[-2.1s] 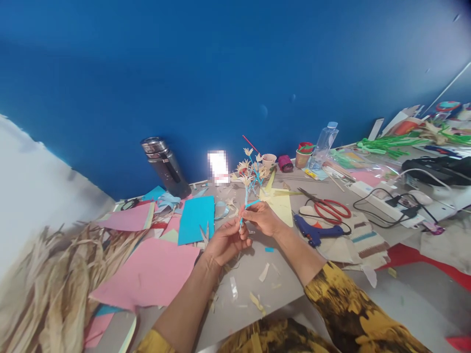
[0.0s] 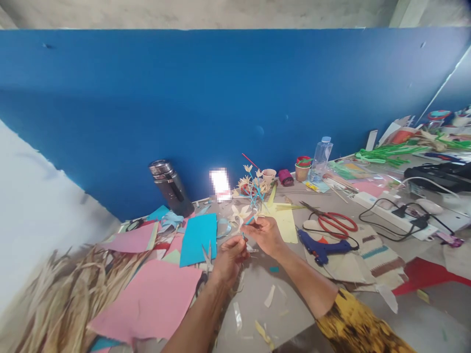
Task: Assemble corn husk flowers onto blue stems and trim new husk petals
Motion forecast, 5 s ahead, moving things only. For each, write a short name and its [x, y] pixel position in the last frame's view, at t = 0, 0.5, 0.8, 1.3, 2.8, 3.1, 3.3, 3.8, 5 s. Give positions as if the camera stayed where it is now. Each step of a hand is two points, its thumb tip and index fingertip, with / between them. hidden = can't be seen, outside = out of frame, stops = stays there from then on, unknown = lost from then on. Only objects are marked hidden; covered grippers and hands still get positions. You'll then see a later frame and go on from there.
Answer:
corn husk flower sprig with blue stems: [244, 222] [239, 225] [233, 225] [234, 229] [256, 203] [255, 202] [255, 204] [241, 218] [245, 232]
left hand: [245, 239]/[244, 244] [246, 240]/[249, 239] [245, 239]/[247, 242] [247, 239]/[248, 245] [241, 225]/[239, 227] unknown
right hand: [240, 228]/[243, 233] [240, 231]/[240, 233] [236, 235]/[238, 234] [238, 231]/[240, 236] [254, 211]/[255, 221] [253, 213]/[254, 223] [253, 217]/[253, 226] [243, 228]/[244, 235] [242, 230]/[245, 233]

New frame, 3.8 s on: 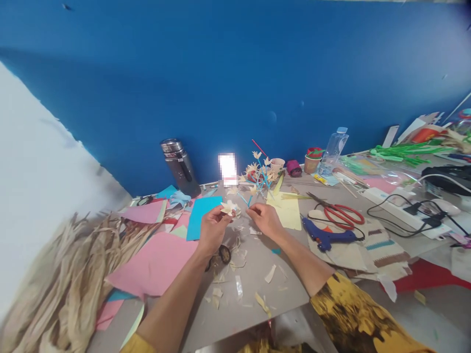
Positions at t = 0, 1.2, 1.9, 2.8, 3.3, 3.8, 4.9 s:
corn husk flower sprig with blue stems: [247, 201] [251, 214] [249, 212] [249, 212] [249, 212] [243, 213] [247, 191]
blue paper sheet: [202, 216] [202, 216] [213, 217] [212, 217] [211, 217] [209, 218] [201, 211]
left hand: [236, 212]/[233, 212] [222, 221]/[223, 222] [200, 215]/[196, 215] [201, 212]/[197, 213] [203, 214]/[194, 214] [198, 212]/[194, 213] [187, 206]/[186, 207]
right hand: [248, 210]/[249, 217] [248, 210]/[251, 214] [257, 219]/[258, 224] [270, 206]/[266, 200] [270, 206]/[268, 206] [249, 223]/[252, 225] [247, 211]/[245, 212]

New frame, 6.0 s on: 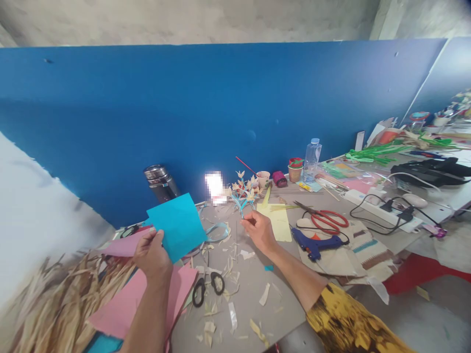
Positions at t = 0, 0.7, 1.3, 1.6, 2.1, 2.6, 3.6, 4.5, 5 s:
corn husk flower sprig with blue stems: [241, 204] [242, 202] [242, 201] [242, 201] [240, 209] [239, 220] [228, 212] [241, 201] [240, 201]
blue paper sheet: [177, 227] [180, 228] [181, 228] [182, 227] [182, 225] [184, 225] [193, 248] stops
right hand: [241, 221]/[244, 224] [241, 220]/[244, 223] [241, 218]/[244, 223] [241, 218]/[242, 222] [242, 225]/[243, 228] [243, 235]/[246, 238] [232, 231]/[235, 232] [238, 221]/[241, 221] [239, 220]/[241, 221]

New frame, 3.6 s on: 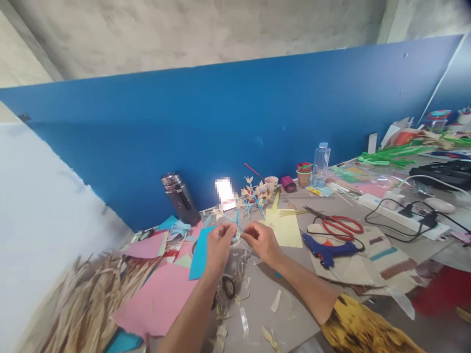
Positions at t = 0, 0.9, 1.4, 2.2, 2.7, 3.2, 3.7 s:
corn husk flower sprig with blue stems: [237, 216] [249, 205] [249, 205] [248, 206] [245, 207] stops
left hand: [236, 225]/[237, 230] [233, 213]/[234, 207] [235, 220]/[240, 205] [240, 219]/[243, 218] [245, 220]/[246, 222] [247, 224]/[247, 227] [242, 220]/[241, 224]
right hand: [241, 235]/[245, 236] [247, 225]/[250, 226] [248, 225]/[250, 225] [247, 224]/[250, 225] [245, 227]/[248, 228] [246, 231]/[249, 235] [244, 232]/[246, 234]

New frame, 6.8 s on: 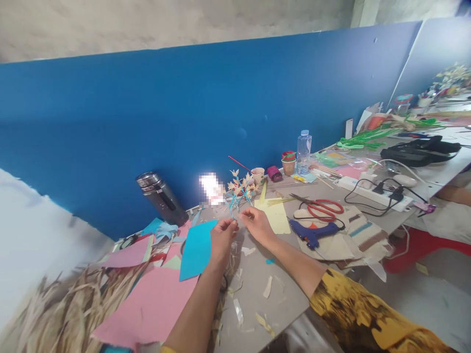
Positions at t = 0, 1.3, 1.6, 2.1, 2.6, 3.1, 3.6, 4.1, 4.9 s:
corn husk flower sprig with blue stems: [235, 204] [242, 202] [244, 202] [240, 201] [245, 202] [240, 205] [238, 207] stops
left hand: [239, 221]/[236, 224] [245, 222]/[246, 224] [250, 225]/[247, 229] [247, 225]/[246, 228] [250, 225]/[249, 229] [249, 225]/[247, 225] [249, 226]/[245, 229] [242, 223]/[237, 226] [241, 223]/[237, 226]
right hand: [240, 218]/[240, 219] [239, 213]/[245, 216] [241, 213]/[244, 218] [241, 210]/[242, 211] [244, 208]/[248, 214] [240, 213]/[246, 219] [239, 218]/[242, 220] stops

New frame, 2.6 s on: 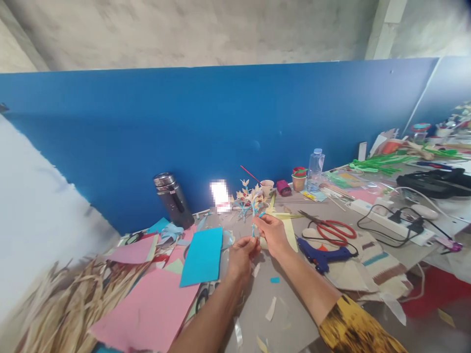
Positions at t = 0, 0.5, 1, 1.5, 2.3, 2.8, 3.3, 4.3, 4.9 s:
corn husk flower sprig with blue stems: [254, 213] [249, 216] [247, 217] [243, 216] stops
left hand: [258, 238]/[255, 242] [255, 238]/[253, 237] [257, 238]/[251, 241] [249, 234]/[243, 236] [248, 234]/[244, 237] [248, 234]/[243, 237] [249, 234]/[244, 236] [247, 232]/[242, 236] [244, 232]/[240, 232]
right hand: [253, 219]/[256, 226] [248, 224]/[254, 231] [247, 228]/[249, 231] [247, 225]/[248, 228] [246, 229]/[246, 232] [247, 229]/[247, 233] [247, 229]/[246, 233] [246, 231]/[246, 235] [244, 238]/[243, 239]

